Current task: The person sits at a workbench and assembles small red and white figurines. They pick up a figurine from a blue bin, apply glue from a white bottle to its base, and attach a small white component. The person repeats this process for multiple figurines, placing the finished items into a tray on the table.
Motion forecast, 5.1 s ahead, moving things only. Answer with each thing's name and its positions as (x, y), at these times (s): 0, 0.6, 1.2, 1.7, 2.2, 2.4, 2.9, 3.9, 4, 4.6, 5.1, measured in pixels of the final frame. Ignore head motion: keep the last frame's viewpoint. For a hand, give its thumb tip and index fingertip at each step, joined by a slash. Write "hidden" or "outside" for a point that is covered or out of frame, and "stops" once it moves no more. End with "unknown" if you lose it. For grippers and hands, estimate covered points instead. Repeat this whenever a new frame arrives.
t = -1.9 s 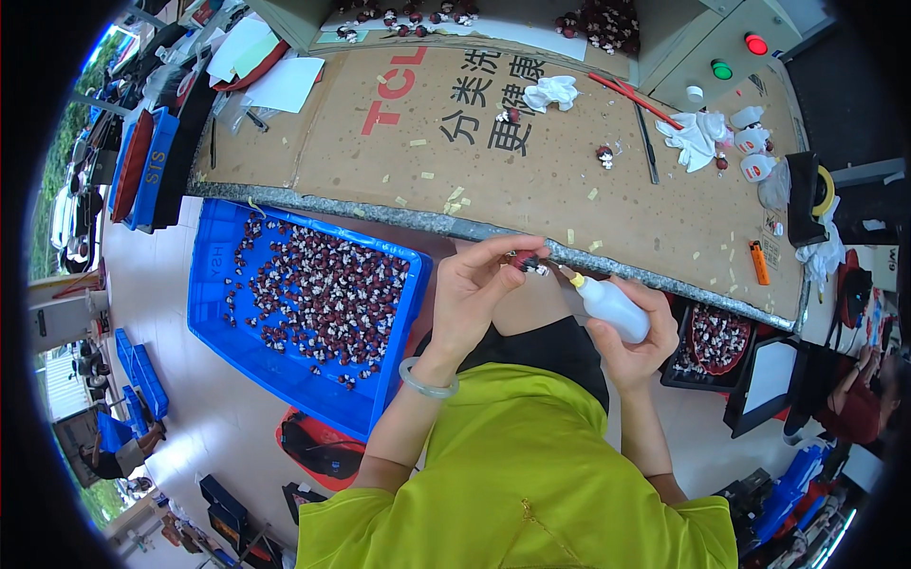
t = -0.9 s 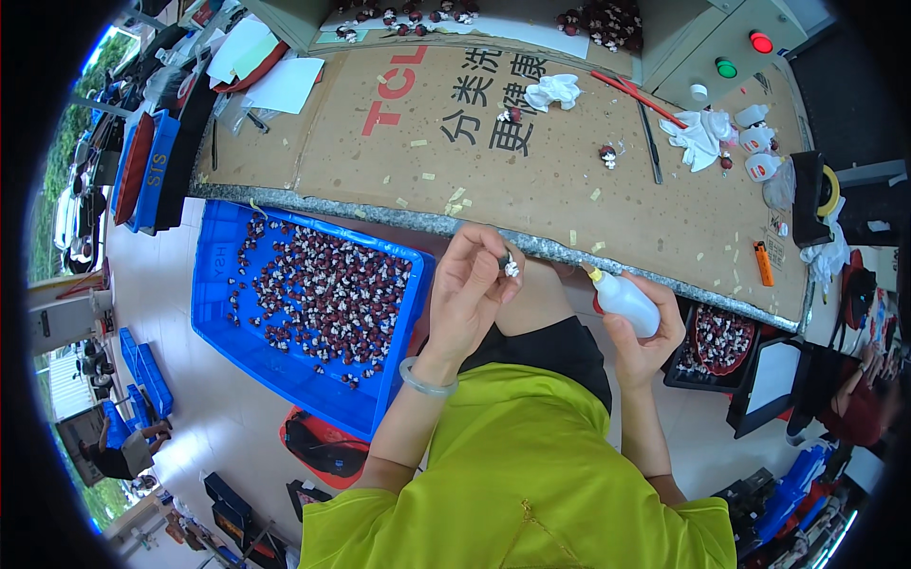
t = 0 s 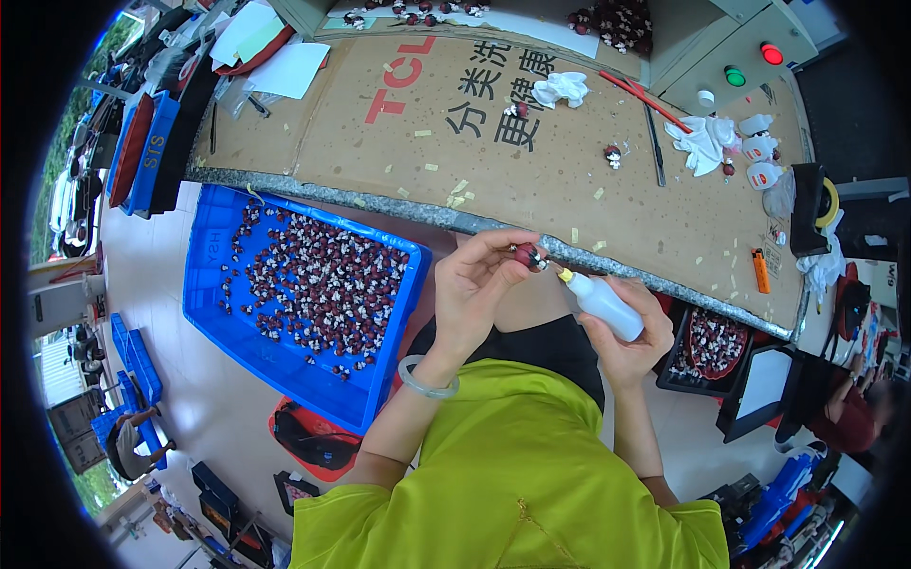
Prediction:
white glue bottle with yellow nozzle: (605, 304) (601, 306) (598, 308) (661, 238) (661, 206) (658, 205) (660, 205) hidden hidden (661, 205) (661, 205)
small red and white figurine: (530, 257) (528, 259) (526, 260) (523, 275) (516, 283) (530, 291) (532, 305) (551, 306) (547, 305) (535, 307) (542, 296)
left hand: (531, 267)/(531, 234) (530, 268)/(533, 236) (527, 266)/(533, 240) (525, 280)/(523, 265) (515, 286)/(517, 271) (523, 292)/(532, 278) (522, 306)/(538, 294) (560, 309)/(553, 293) (556, 307)/(552, 293) (527, 308)/(542, 294) (545, 308)/(544, 277)
right hand: (583, 313)/(610, 281) (580, 311)/(609, 280) (577, 313)/(607, 281) (652, 243)/(667, 213) (653, 205)/(666, 188) stops

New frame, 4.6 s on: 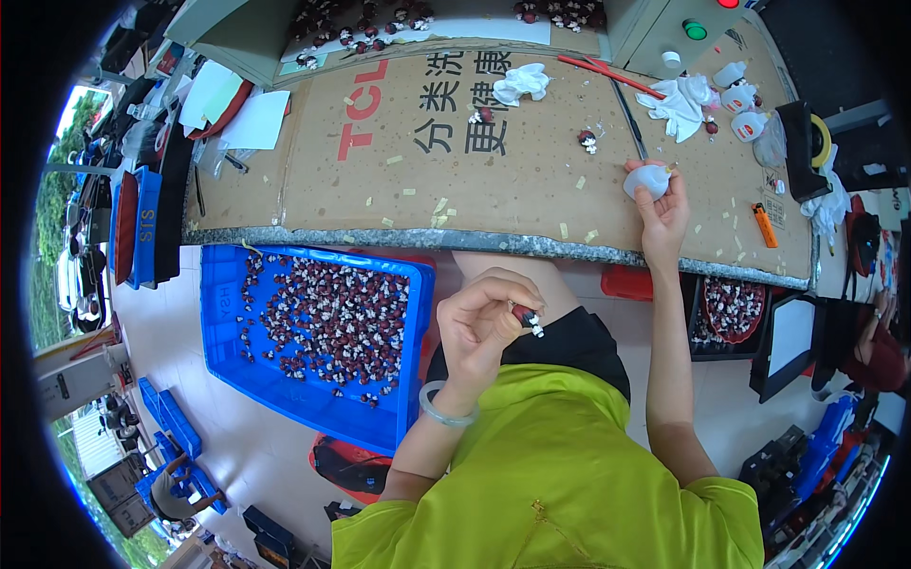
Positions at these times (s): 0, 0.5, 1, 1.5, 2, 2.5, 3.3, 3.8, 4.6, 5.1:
white glue bottle with yellow nozzle: (648, 181) (648, 181) (647, 181) (647, 182) (648, 181) (649, 179) (647, 182) (657, 192) (656, 187) (630, 292)
small red and white figurine: (527, 317) (533, 304) (530, 297) (518, 289) (513, 285) (521, 286) hidden hidden hidden hidden
small red and white figurine: hidden hidden hidden hidden hidden hidden hidden hidden (518, 213) (540, 263)
left hand: (517, 322)/(534, 302) (537, 317)/(532, 284) (545, 314)/(527, 282) (530, 299)/(523, 273) (524, 292)/(513, 271) (529, 294)/(515, 277) (247, 260)/(237, 263) outside (510, 226)/(512, 200) (543, 278)/(539, 243)
right hand: (639, 186)/(650, 163) (638, 186)/(650, 164) (639, 185)/(650, 164) (639, 185)/(651, 164) (639, 185)/(650, 164) (640, 183)/(651, 162) (640, 189)/(649, 166) (646, 191)/(656, 170) (656, 187)/(660, 155) (620, 311)/(639, 268)

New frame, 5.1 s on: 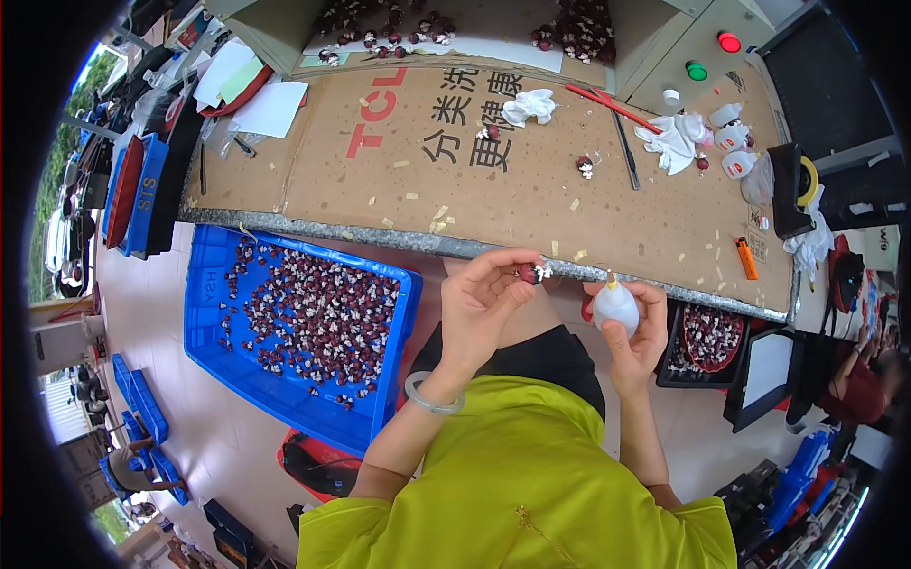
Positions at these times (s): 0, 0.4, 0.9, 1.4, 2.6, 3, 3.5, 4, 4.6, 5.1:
white glue bottle with yellow nozzle: (615, 307) (611, 314) (607, 311) (604, 310) (587, 323) (590, 322) (650, 201) (644, 202) (635, 201) (637, 202)
small red and white figurine: (532, 273) (525, 279) (520, 279) (512, 280) (510, 285) (507, 286) (520, 309) (527, 310) (518, 315) (533, 319)
left hand: (534, 287)/(533, 255) (530, 291)/(528, 262) (524, 283)/(524, 260) (523, 293)/(518, 263) (521, 297)/(511, 269) (521, 298)/(509, 272) (532, 315)/(514, 297) (537, 320)/(518, 299) (528, 328)/(510, 303) (545, 335)/(532, 293)
right hand: (604, 324)/(624, 286) (595, 327)/(616, 292) (591, 324)/(610, 290) (585, 325)/(608, 289) (566, 333)/(592, 294) (570, 337)/(595, 292) (647, 201)/(656, 178) (640, 203)/(650, 182) (630, 208)/(650, 176) (568, 311)/(564, 299)

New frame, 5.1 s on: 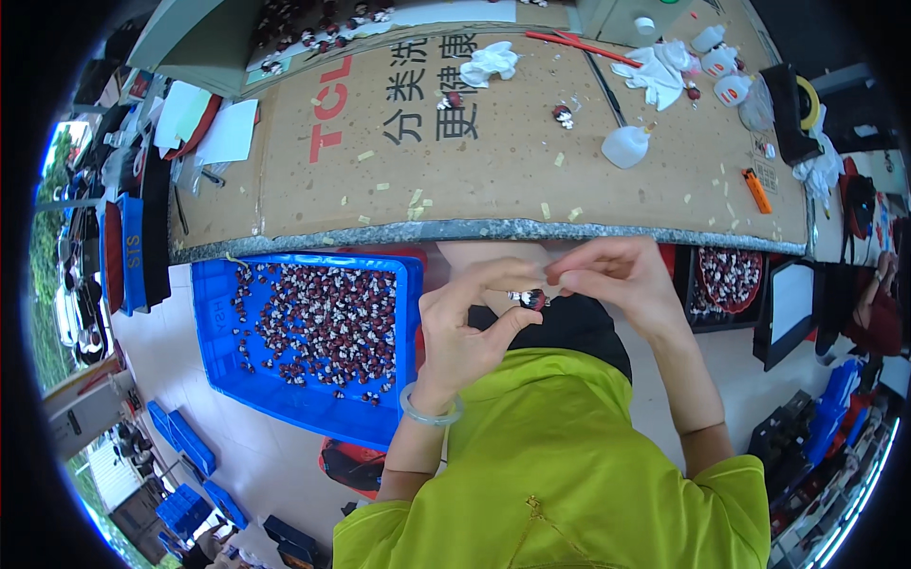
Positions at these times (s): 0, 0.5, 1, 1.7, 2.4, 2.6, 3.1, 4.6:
small red and white figurine: (530, 299) (523, 315) (524, 324) (524, 339) (520, 336) (520, 335) (520, 340) hidden
left hand: (546, 313)/(523, 270) (545, 336)/(511, 275) (539, 341)/(520, 286) (537, 352)/(526, 301) (533, 348)/(518, 300) (537, 356)/(514, 297) (532, 360)/(511, 301) (379, 299)/(355, 284)
right hand: (569, 282)/(562, 268) (547, 317)/(542, 304) (547, 320)/(545, 316) (547, 335)/(546, 328) (541, 335)/(544, 326) (539, 335)/(543, 325) (542, 340)/(541, 332) (648, 195)/(644, 186)

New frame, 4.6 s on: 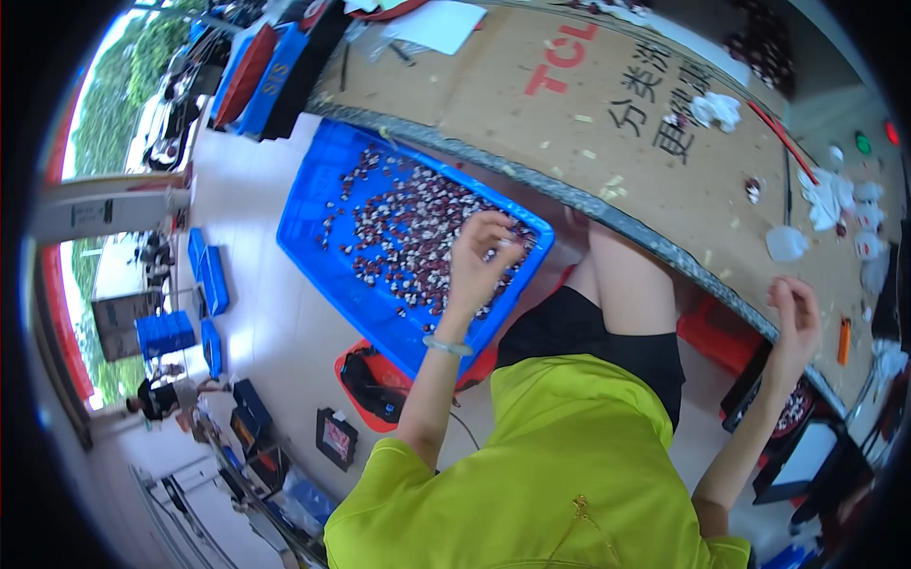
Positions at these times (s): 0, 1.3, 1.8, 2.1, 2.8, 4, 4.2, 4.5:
white glue bottle with yellow nozzle: (786, 243) (796, 253) (796, 274) (757, 331) (736, 350) (766, 343) (780, 287) (769, 248)
small red and white figurine: hidden hidden (693, 238) (697, 289) (690, 273) (685, 276) (682, 282) (687, 294)
left hand: (522, 249)/(506, 224) outside (692, 257)/(699, 216) (694, 308)/(699, 274) (690, 297)/(690, 257) (692, 299)/(685, 266) (693, 298)/(683, 273) (699, 312)/(688, 289)
right hand: (783, 289)/(783, 281) (790, 245)/(810, 237) (787, 269)/(804, 264) (739, 336)/(770, 319) (707, 349)/(748, 328) (747, 348)/(775, 308) (770, 289)/(792, 264) (762, 252)/(777, 234)

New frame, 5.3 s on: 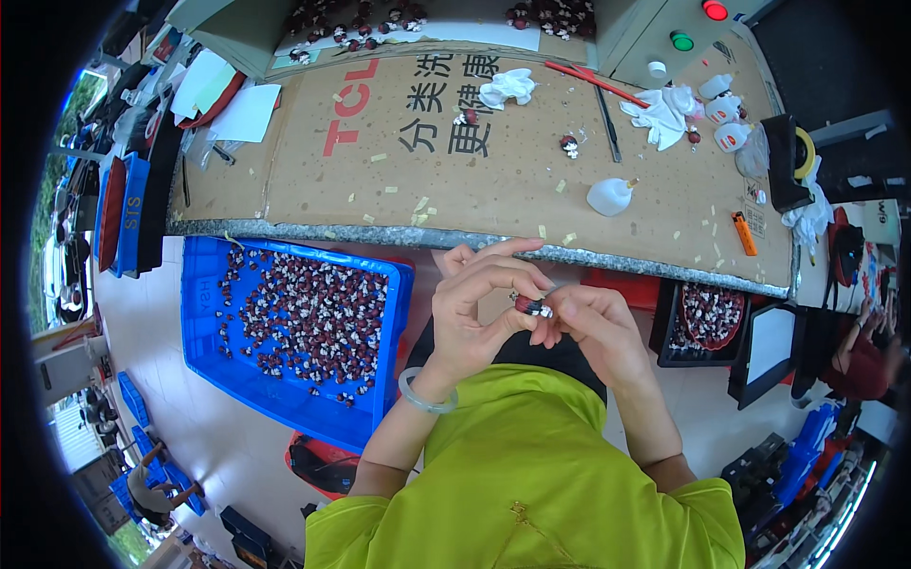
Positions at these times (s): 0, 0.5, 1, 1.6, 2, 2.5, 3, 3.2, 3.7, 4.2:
small red and white figurine: (531, 306) (530, 304) (522, 289) (516, 293) (526, 294) (530, 301) (528, 305) (528, 308) (525, 304) hidden
left hand: (547, 319)/(531, 299) (538, 321)/(545, 285) (533, 302)/(515, 274) (522, 304)/(512, 284) (541, 304)/(531, 278) (535, 317)/(523, 287) (541, 316)/(525, 293) (543, 315)/(529, 295) (535, 316)/(522, 293) (272, 304)/(266, 309)
right hand: (563, 303)/(543, 319) (540, 317)/(530, 320) (528, 297)/(535, 292) (528, 299)/(540, 297) (520, 298)/(521, 286) (536, 313)/(534, 287) (536, 310)/(536, 290) (537, 311)/(538, 293) (533, 306)/(535, 289) (628, 230)/(667, 199)

